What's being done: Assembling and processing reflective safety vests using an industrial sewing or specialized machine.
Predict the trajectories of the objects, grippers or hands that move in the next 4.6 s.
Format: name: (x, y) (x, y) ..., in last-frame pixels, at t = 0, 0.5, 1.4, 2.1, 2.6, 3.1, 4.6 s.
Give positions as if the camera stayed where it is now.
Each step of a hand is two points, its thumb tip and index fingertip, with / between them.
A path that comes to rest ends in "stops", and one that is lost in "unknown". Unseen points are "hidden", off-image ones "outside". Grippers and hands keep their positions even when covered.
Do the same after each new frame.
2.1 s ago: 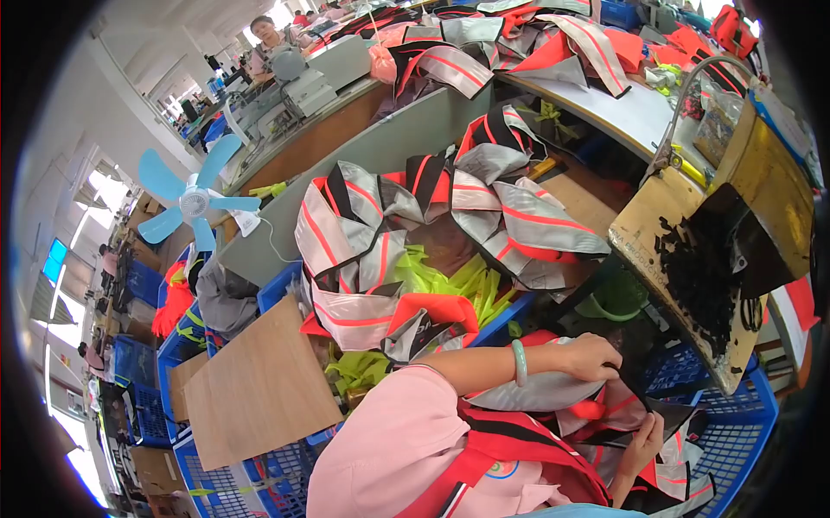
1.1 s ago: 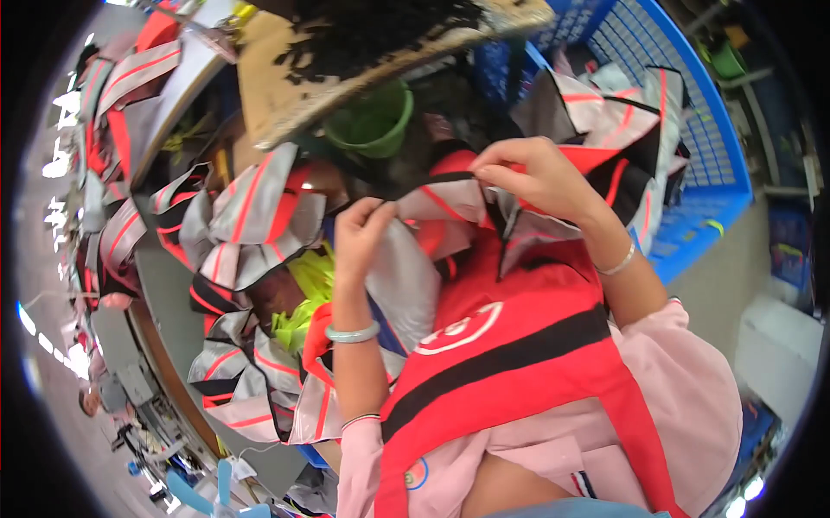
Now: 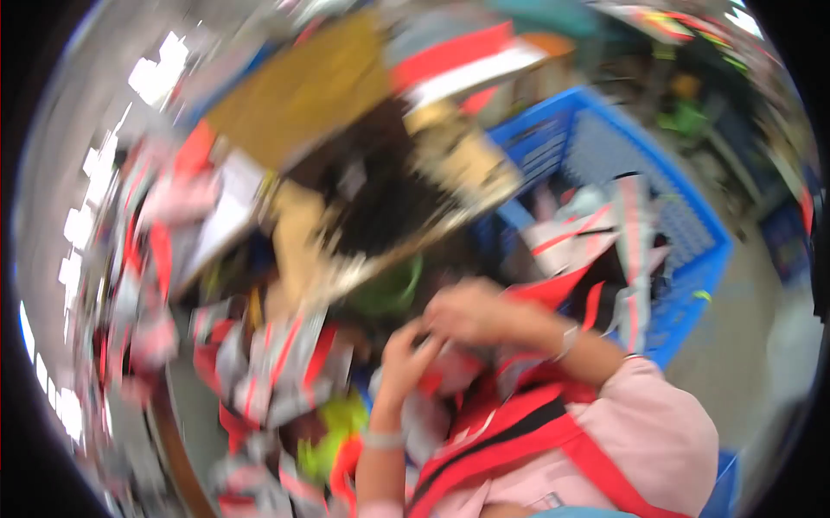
grey, red and black striped fabric panel: (545, 317) (523, 317) (452, 328) (430, 288) (430, 272) (427, 267) (524, 318)
grey, red and black striped fabric panel: (434, 388) (409, 381) (377, 352) (359, 306) (354, 289) (349, 293) (394, 363)
left hand: (443, 338)/(437, 328) (429, 370)/(398, 370) (391, 303)/(387, 282) (352, 242)/(344, 234) (344, 218)/(329, 214) (333, 217)/(321, 211) (462, 359)/(451, 357)
right hand: (435, 328)/(440, 322) (423, 366)/(422, 360) (407, 275)/(407, 271) (366, 218)/(368, 211) (357, 196)/(359, 189) (363, 174)/(364, 169) (473, 347)/(472, 336)

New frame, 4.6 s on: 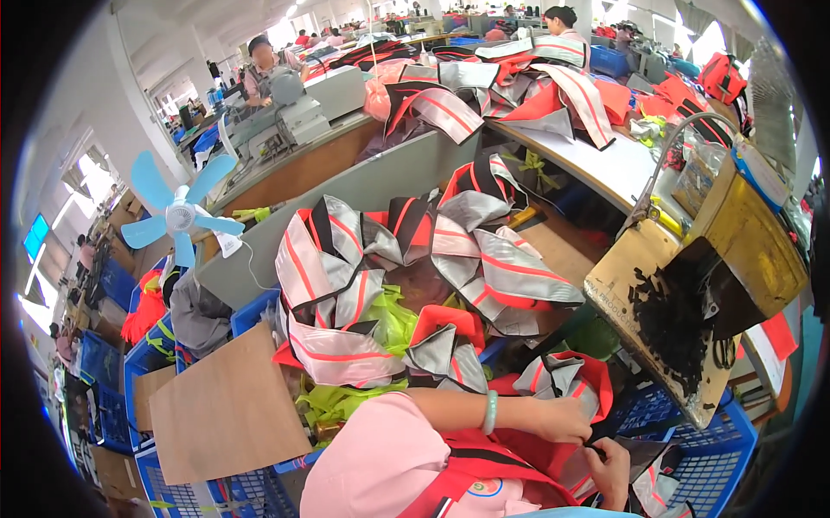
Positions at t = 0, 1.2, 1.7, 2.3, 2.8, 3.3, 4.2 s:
grey, red and black striped fabric panel: (616, 486) (651, 414) (659, 405) (665, 399) (672, 405) (686, 503) (672, 504)
grey, red and black striped fabric panel: (558, 388) (629, 347) (631, 337) (634, 335) (625, 332) (592, 393) (563, 434)
left hand: (573, 447)/(571, 437) (672, 342)/(667, 331) (680, 325)/(673, 317) (682, 314)/(678, 308) (677, 298)/(671, 293) (660, 377)/(659, 372) (600, 424)/(611, 415)
right hand: (587, 453)/(594, 450) (696, 352)/(696, 354) (700, 338)/(694, 340) (704, 327)/(698, 329) (725, 339)/(723, 336) (706, 471)/(720, 450) (612, 432)/(621, 429)

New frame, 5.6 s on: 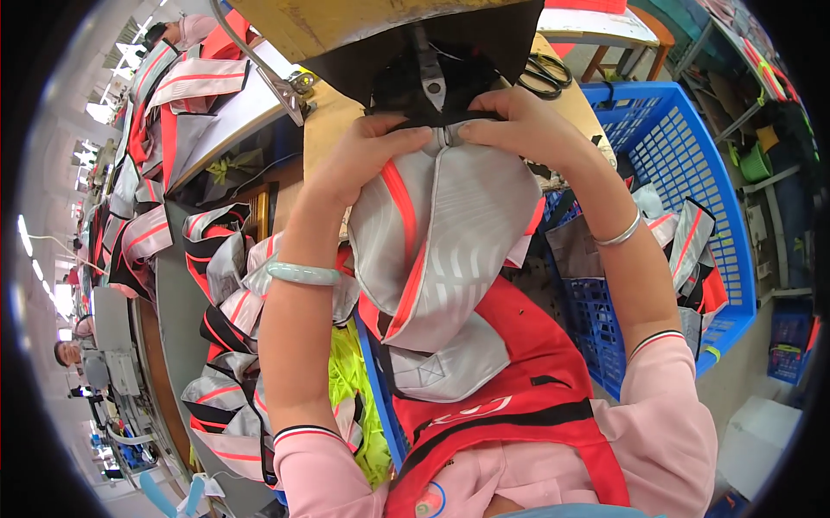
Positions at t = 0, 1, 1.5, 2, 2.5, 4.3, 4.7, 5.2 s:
grey, red and black striped fabric panel: (460, 233) (480, 231) (449, 350) (516, 363) (498, 311) (455, 206) (464, 194) (510, 335)
grey, red and black fabric panel with lettering: (387, 309) (387, 309) (387, 309) (387, 309) (392, 341) (375, 302) (376, 292) (428, 292)
left hand: (427, 132)/(426, 134) (389, 129)/(394, 125) (539, 276)/(534, 251) (493, 331)/(506, 302) (454, 264)/(451, 247) (416, 117)/(407, 124) (409, 116)/(402, 120) (457, 247)/(455, 233)
right hand: (468, 134)/(472, 128) (511, 131)/(509, 122) (474, 347)/(476, 322) (516, 351)/(517, 319) (506, 258)/(512, 225) (458, 120)/(454, 118) (478, 110)/(477, 115) (565, 337)/(553, 316)

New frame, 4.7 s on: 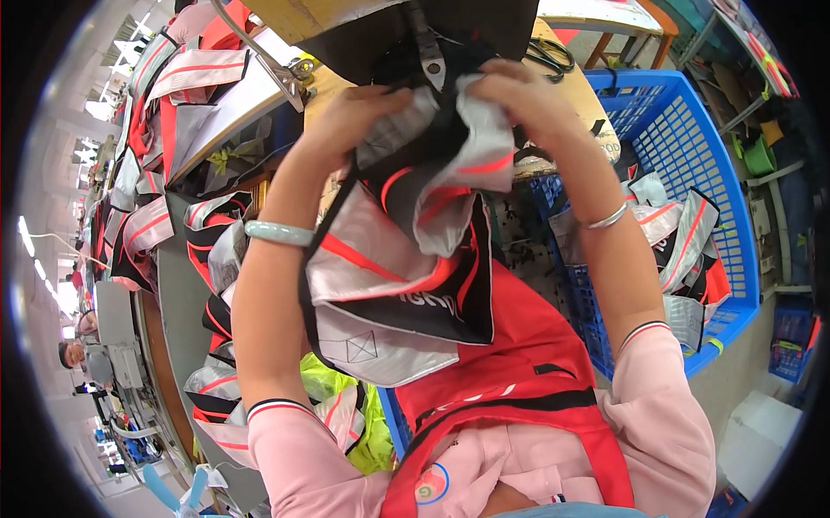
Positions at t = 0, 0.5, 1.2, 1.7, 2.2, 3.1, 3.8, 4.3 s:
grey, red and black striped fabric panel: (460, 175) (510, 319) (526, 319) (519, 342) (500, 333) (534, 224) (532, 220) (483, 288)
grey, red and black fabric panel with lettering: (376, 278) (393, 315) (371, 327) (376, 333) (361, 336) (390, 222) (389, 212) (335, 355)
left hand: (404, 99)/(398, 103) (455, 229)/(454, 215) (513, 290)/(513, 266) (473, 320)/(472, 306) (417, 259)/(419, 235) (399, 120)/(397, 112) (389, 105)/(390, 99) (275, 255)/(282, 234)
right hand: (474, 91)/(473, 96) (566, 321)/(553, 299) (509, 288)/(506, 278) (505, 311)/(511, 306) (497, 260)/(504, 229) (469, 112)/(486, 108) (469, 98)/(482, 92) (725, 213)/(711, 201)

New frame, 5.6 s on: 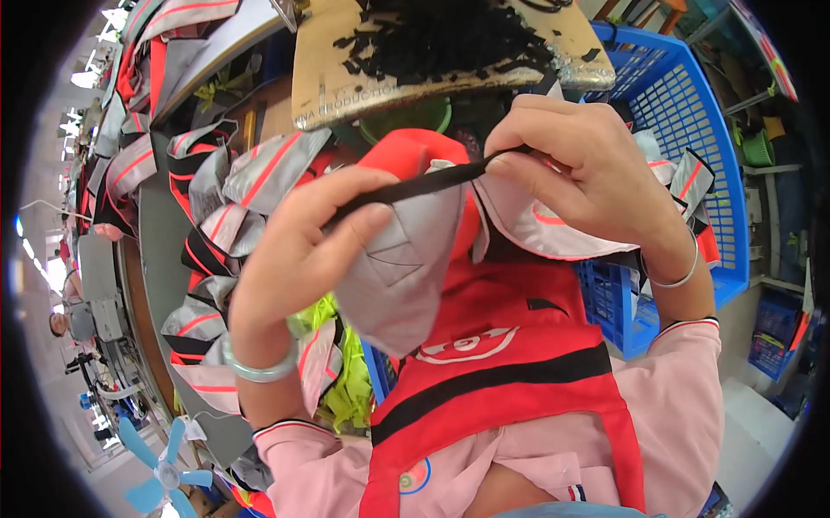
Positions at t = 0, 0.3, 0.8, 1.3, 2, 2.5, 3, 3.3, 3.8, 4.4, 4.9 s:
grey, red and black striped fabric panel: (551, 227) (546, 203) (542, 163) (535, 151) (535, 155) (576, 143) (675, 189) stops
grey, red and black fabric panel with lettering: (402, 253) (390, 202) (376, 124) (365, 112) (380, 118) (329, 130) (471, 194) (457, 232) (482, 212) (425, 127) (417, 110)
left hand: (388, 216)/(392, 188) (429, 133)/(421, 104) (413, 28)/(404, 26) (401, 12)/(397, 14) (408, 29)/(409, 29) (327, 22)/(336, 26) (469, 131)/(450, 132) (526, 146)/(517, 147) (449, 182)/(451, 158) (412, 41)/(408, 33) (403, 25)/(400, 20)
right hand: (508, 163)/(506, 149) (500, 94)/(501, 89) (479, 9)/(481, 12) outside/(466, 2) (475, 11)/(478, 16) outside (627, 95)/(633, 66) (482, 216)/(471, 185) (492, 171)/(496, 147) (478, 41)/(485, 34) (463, 22)/(467, 16)

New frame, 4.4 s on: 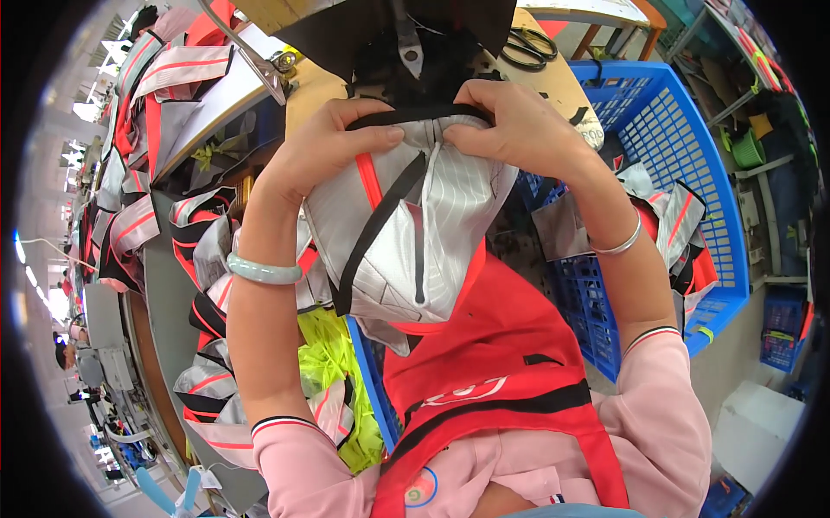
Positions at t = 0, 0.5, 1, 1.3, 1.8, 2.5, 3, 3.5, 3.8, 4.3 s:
grey, red and black fabric panel with lettering: (415, 227) (406, 204) (403, 181) (425, 324) (429, 334) (449, 320) (433, 331) (442, 327) (441, 284) (435, 223)
left hand: (395, 138)/(391, 121) (386, 114)/(383, 101) (353, 102)/(357, 93) (416, 250)/(417, 227) (459, 258)/(466, 235) (458, 304)/(458, 276) (442, 285)/(435, 275) (445, 243)/(442, 241) (424, 173)/(429, 176) (395, 111)/(406, 122)
right hand: (460, 137)/(467, 120) (444, 110)/(449, 96) (491, 75)/(499, 71) (531, 263)/(522, 241) (414, 328)/(389, 304) (469, 285)/(474, 276) (480, 298)/(489, 281) (490, 251)/(503, 239) (480, 185)/(486, 167) (454, 123)/(464, 118)

